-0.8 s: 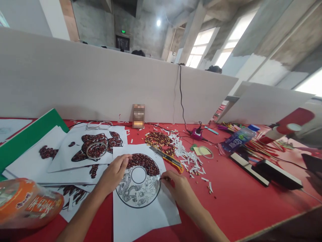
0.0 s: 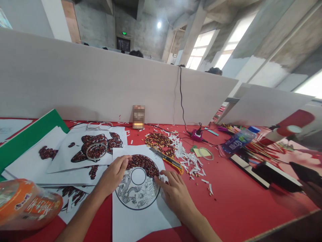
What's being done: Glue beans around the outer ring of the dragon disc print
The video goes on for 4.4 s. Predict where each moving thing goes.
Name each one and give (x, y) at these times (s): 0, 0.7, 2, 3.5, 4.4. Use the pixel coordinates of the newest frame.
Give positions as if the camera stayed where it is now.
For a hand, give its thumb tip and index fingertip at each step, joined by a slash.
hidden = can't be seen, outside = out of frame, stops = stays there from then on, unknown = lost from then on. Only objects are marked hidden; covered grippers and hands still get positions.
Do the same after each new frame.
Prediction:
dark red bean: hidden hidden hidden (165, 147) (149, 173)
right hand: (166, 183)/(154, 179) (166, 149)/(164, 150) (167, 177)/(158, 177) (170, 150)/(166, 150) (154, 183)/(145, 179)

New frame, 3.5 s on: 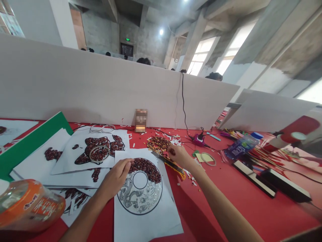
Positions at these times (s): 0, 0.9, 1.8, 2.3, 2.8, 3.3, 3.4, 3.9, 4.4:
dark red bean: (167, 151) (151, 177) (149, 179) hidden hidden hidden hidden hidden hidden
right hand: (171, 154)/(168, 154) (156, 187)/(147, 183) (160, 185)/(147, 180) (167, 154)/(162, 155) (164, 151)/(162, 152) (161, 183)/(157, 183) (158, 186)/(154, 185) (161, 190)/(152, 184) (169, 163)/(161, 161)

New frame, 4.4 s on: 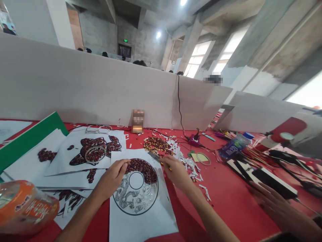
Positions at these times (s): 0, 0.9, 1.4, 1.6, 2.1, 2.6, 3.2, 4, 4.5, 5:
dark red bean: hidden hidden hidden hidden hidden hidden (162, 141) (156, 182) (155, 182) hidden
left hand: (126, 164)/(131, 161) (126, 163)/(131, 161) (123, 161)/(129, 157) (124, 161)/(129, 158) (126, 164)/(130, 160) (121, 161)/(124, 160) stops
right hand: (165, 163)/(157, 161) (163, 153)/(158, 153) (168, 151)/(163, 151) (166, 147)/(162, 145) (162, 147)/(158, 146) (166, 141)/(163, 140) (164, 144)/(160, 143) (159, 182)/(156, 183) (162, 188)/(153, 187) (162, 148)/(160, 148)

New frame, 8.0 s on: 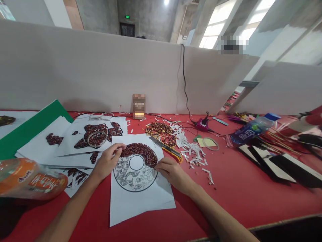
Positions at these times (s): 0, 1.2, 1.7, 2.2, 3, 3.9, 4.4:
dark red bean: hidden hidden (157, 158) (152, 168) (152, 169) hidden hidden
right hand: (157, 168)/(153, 170) (171, 140)/(170, 140) (162, 159)/(158, 159) (154, 169)/(152, 171) (162, 175)/(151, 169) (171, 136)/(169, 137) (157, 163)/(152, 163)

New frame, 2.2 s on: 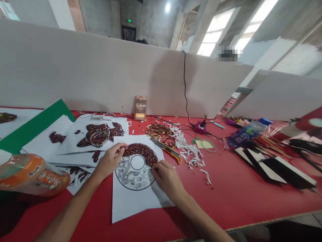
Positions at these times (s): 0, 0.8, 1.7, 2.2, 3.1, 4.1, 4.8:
dark red bean: hidden hidden hidden (152, 162) (146, 165) hidden hidden
right hand: (155, 169)/(152, 171) (162, 174)/(151, 169) (171, 137)/(169, 139) (157, 163)/(152, 162) (152, 173)/(144, 166) (160, 132)/(158, 133) (161, 135)/(159, 136)

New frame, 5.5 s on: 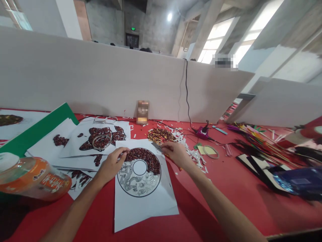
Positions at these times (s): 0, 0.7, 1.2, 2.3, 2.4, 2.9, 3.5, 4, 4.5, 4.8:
dark red bean: (161, 147) (150, 172) hidden hidden hidden hidden hidden hidden hidden hidden
right hand: (164, 149)/(160, 148) (158, 175)/(149, 174) (165, 159)/(157, 157) (162, 175)/(160, 178) (162, 175)/(160, 177) (163, 175)/(160, 179) (167, 180)/(157, 177) (170, 180)/(159, 173) (166, 135)/(163, 136) (162, 135)/(160, 136)

